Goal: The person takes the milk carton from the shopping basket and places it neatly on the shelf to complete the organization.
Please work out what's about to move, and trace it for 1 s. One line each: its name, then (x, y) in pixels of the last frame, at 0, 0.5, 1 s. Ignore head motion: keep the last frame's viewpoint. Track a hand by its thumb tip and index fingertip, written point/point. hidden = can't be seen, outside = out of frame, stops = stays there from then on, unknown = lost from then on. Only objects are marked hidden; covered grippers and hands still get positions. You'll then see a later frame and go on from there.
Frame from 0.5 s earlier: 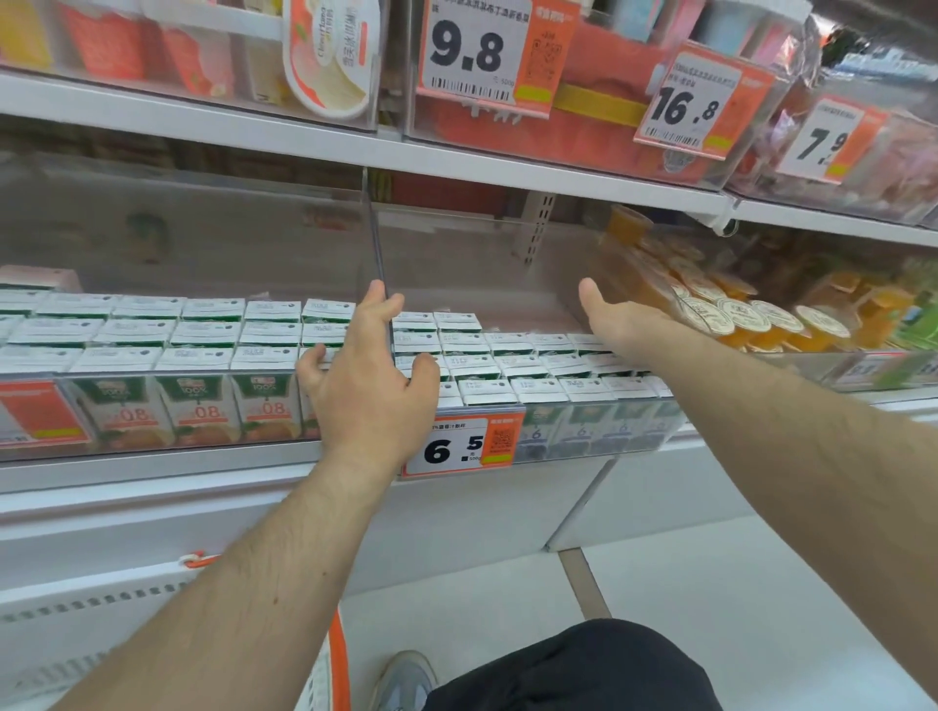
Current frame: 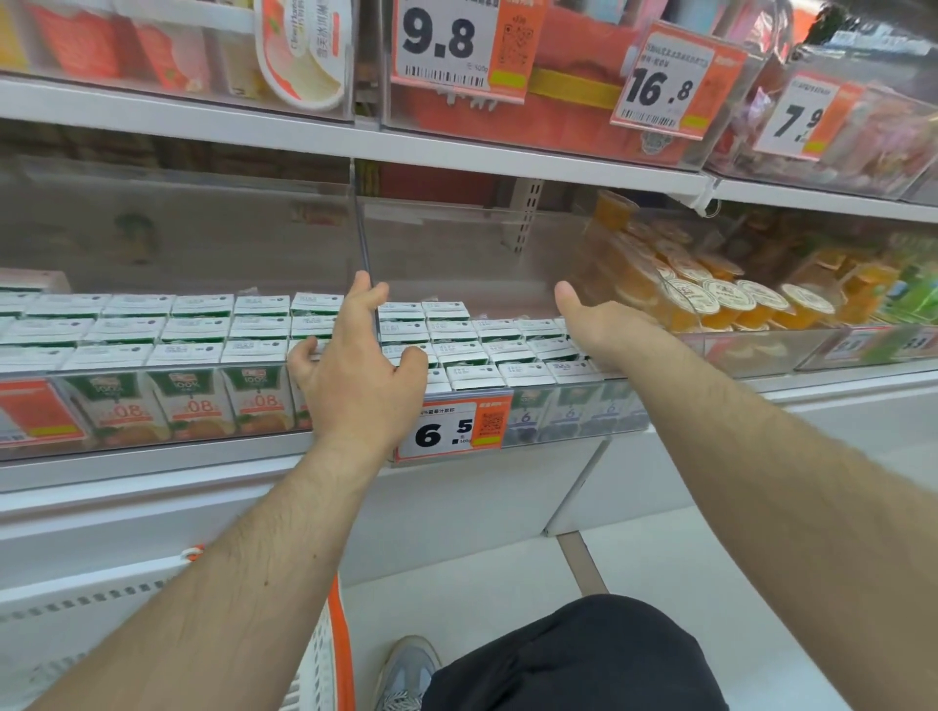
clear plastic bin of small milk cartons: (495, 350) (512, 344) (496, 310)
left hand: (409, 347)/(382, 288) (400, 335)/(386, 287) (397, 319)/(376, 251)
right hand: (563, 273)/(599, 316) (517, 400)/(531, 394) (508, 351)/(519, 348)

